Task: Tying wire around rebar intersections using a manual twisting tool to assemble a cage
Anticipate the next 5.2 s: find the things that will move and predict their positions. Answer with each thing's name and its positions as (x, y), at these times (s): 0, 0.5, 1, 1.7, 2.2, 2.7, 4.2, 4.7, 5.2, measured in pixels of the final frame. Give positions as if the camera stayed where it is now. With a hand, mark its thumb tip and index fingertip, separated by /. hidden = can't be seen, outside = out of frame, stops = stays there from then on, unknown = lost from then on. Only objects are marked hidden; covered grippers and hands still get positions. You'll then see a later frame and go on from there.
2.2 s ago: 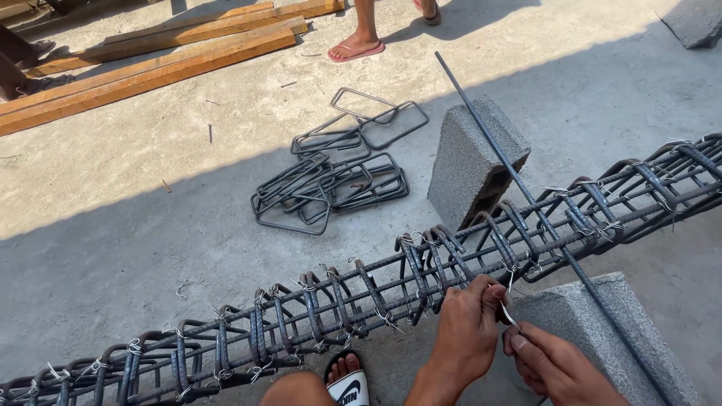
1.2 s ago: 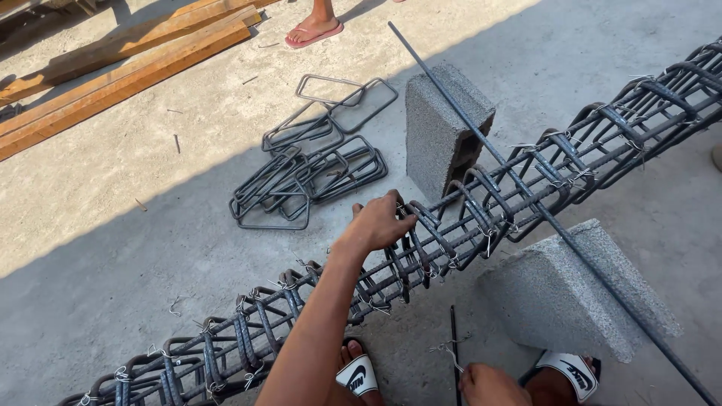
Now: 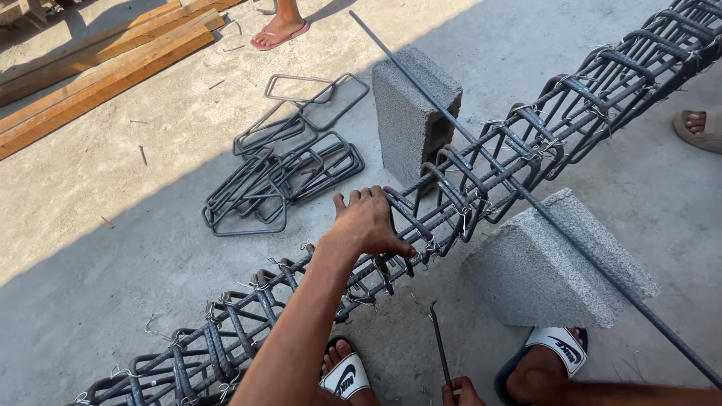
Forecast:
piece of silver tie wire: (424, 309) (430, 311) (436, 313) (421, 289) hidden hidden (418, 198) hidden hidden
left hand: (411, 256)/(376, 203) (370, 187)/(355, 202) (370, 216)/(362, 204) (384, 213)/(356, 217) (382, 187)/(359, 190) (373, 177)/(371, 189) (395, 195)/(384, 211) (393, 199)/(382, 214) (391, 194)/(388, 207)

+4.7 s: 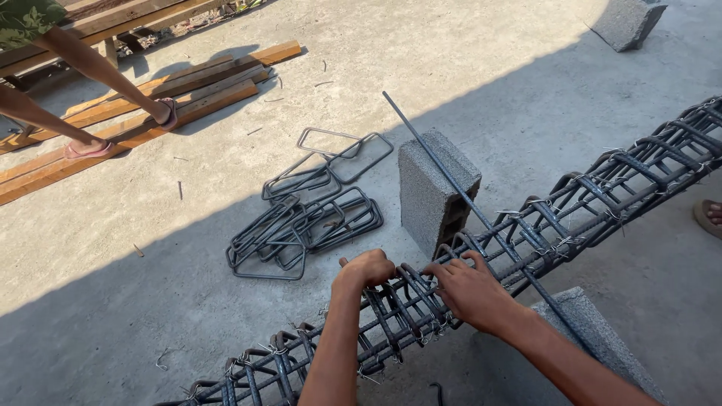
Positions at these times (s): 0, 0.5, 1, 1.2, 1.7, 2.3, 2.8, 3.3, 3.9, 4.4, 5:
left hand: (397, 269)/(385, 283) (395, 264)/(392, 274) (395, 258)/(393, 270) (398, 256)/(390, 264) (405, 265)/(395, 263) (392, 252)/(382, 274) (393, 250)/(387, 270) (395, 254)/(392, 272) (382, 238)/(386, 258) (407, 266)/(412, 263) (419, 289)/(415, 268)
right hand: (440, 290)/(430, 272) (438, 288)/(443, 283) (448, 280)/(445, 275) (447, 271)/(443, 269) (448, 268)/(441, 262) (432, 266)/(435, 265) (431, 267)/(435, 265) (435, 265)/(433, 263) (435, 267)/(433, 264) (434, 263)/(434, 260) (438, 257)/(435, 258)

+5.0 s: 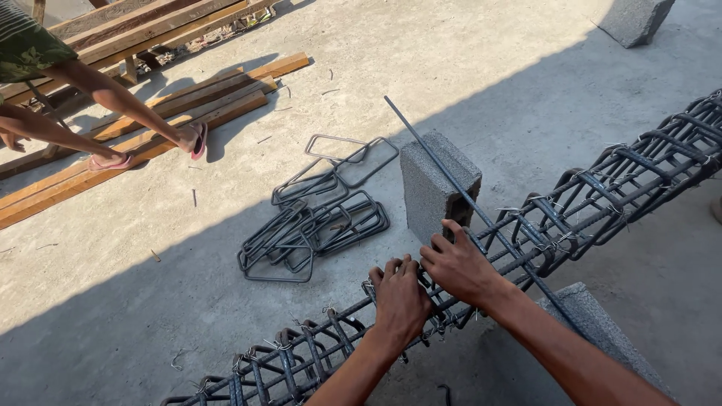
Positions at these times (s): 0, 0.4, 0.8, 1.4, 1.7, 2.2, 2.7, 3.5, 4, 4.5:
piece of silver tie wire: hidden hidden (423, 274) (424, 270) (422, 269) (420, 272) (423, 269) (430, 261) stops
left hand: (417, 290)/(414, 269) (424, 296)/(419, 267) (415, 273)/(420, 270) (408, 272)/(417, 272) (410, 272)/(417, 271) (414, 268)/(413, 270) (414, 265)/(413, 263) (417, 271)/(410, 267) (414, 279)/(413, 279) (414, 278)/(413, 282)
right hand: (436, 257)/(434, 259) (438, 262)/(435, 262) (429, 263)/(433, 258) (429, 262)/(431, 260) (429, 263)/(430, 265) (428, 264)/(431, 263) (430, 263)/(432, 263) (433, 251)/(435, 266) (426, 236)/(434, 263) (416, 228)/(437, 255)

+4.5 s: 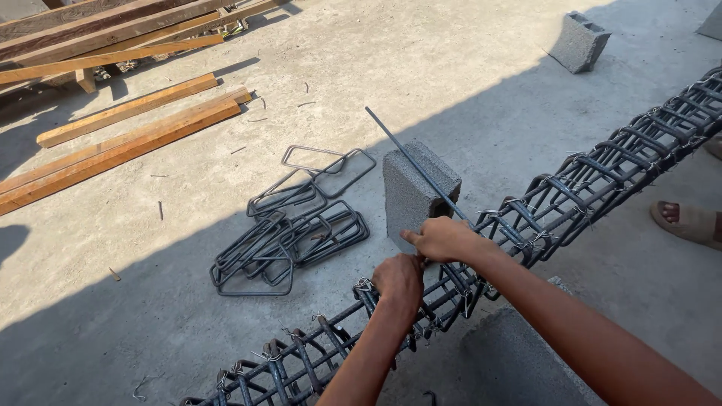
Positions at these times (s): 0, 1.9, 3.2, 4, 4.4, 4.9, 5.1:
metal hook twisting tool: (432, 399) hidden (490, 238) (443, 190) (432, 190) (428, 192) (450, 204)
piece of silver tie wire: (421, 258) hidden hidden (410, 261) (406, 263) hidden hidden
left hand: (403, 279)/(402, 283) (400, 267)/(394, 269) (409, 268)/(400, 256) (409, 264)/(400, 254) (409, 266)/(400, 252) (405, 265)/(400, 253) (406, 266)/(401, 260)

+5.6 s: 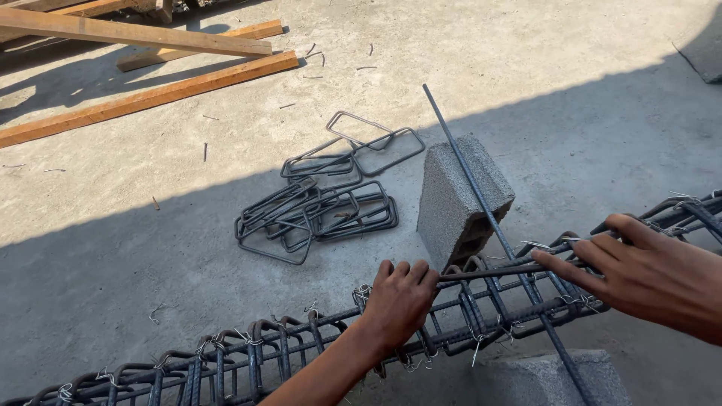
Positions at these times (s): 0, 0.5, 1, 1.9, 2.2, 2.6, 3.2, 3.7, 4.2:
metal hook twisting tool: (525, 268) (530, 297) (536, 286) (482, 266) (455, 261) (441, 254) (435, 267) (506, 259) (502, 265)
left hand: (428, 287)/(427, 279) (423, 289)/(425, 284) (424, 287)/(423, 287) (422, 280)/(421, 279) (417, 279)/(422, 274) (411, 281)/(419, 271) (405, 280)/(417, 280) (403, 276)/(418, 275) (394, 280)/(410, 273)
right hand: (615, 260)/(541, 250) (645, 368)/(560, 294) (629, 331)/(569, 295) (513, 284)/(505, 217) (463, 247)/(483, 199) (413, 196)/(451, 176) (414, 189)/(455, 185) (548, 176)/(577, 195) (568, 276)/(562, 203)

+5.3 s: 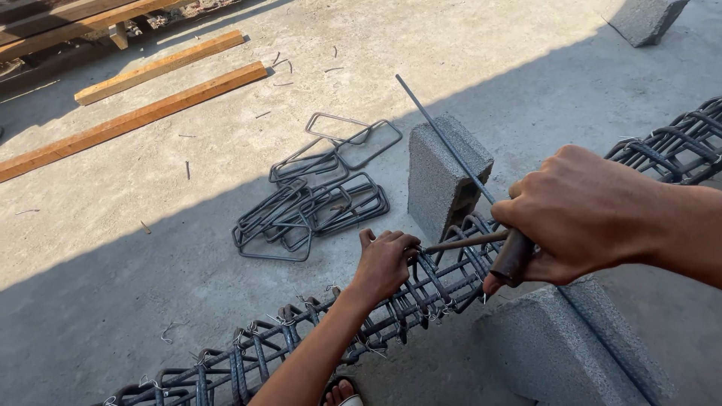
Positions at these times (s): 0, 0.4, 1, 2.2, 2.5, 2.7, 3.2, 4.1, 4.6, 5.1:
metal hook twisting tool: (479, 239) (491, 280) (492, 291) (450, 337) (439, 336) (437, 332) (457, 334) (469, 269) (455, 380) outside
piece of silver tie wire: (413, 254) (413, 251) (411, 252) (410, 253) (409, 255) (408, 253) (410, 257) (412, 254) (386, 259) (386, 259)
left hand: (411, 252)/(417, 247) (409, 252)/(417, 241) (401, 252)/(413, 241) (395, 264)/(411, 244) (393, 268)/(411, 248) (393, 266)/(411, 246) (399, 263)/(413, 249) (400, 258)/(416, 244) (383, 244)/(375, 254) (393, 265)/(370, 261)
right hand: (495, 295)/(550, 241) (505, 337)/(579, 317) (518, 330)/(587, 378) (473, 401)/(471, 373) outside/(451, 373) outside/(441, 387) outside/(485, 371) (486, 226)/(513, 261) unknown

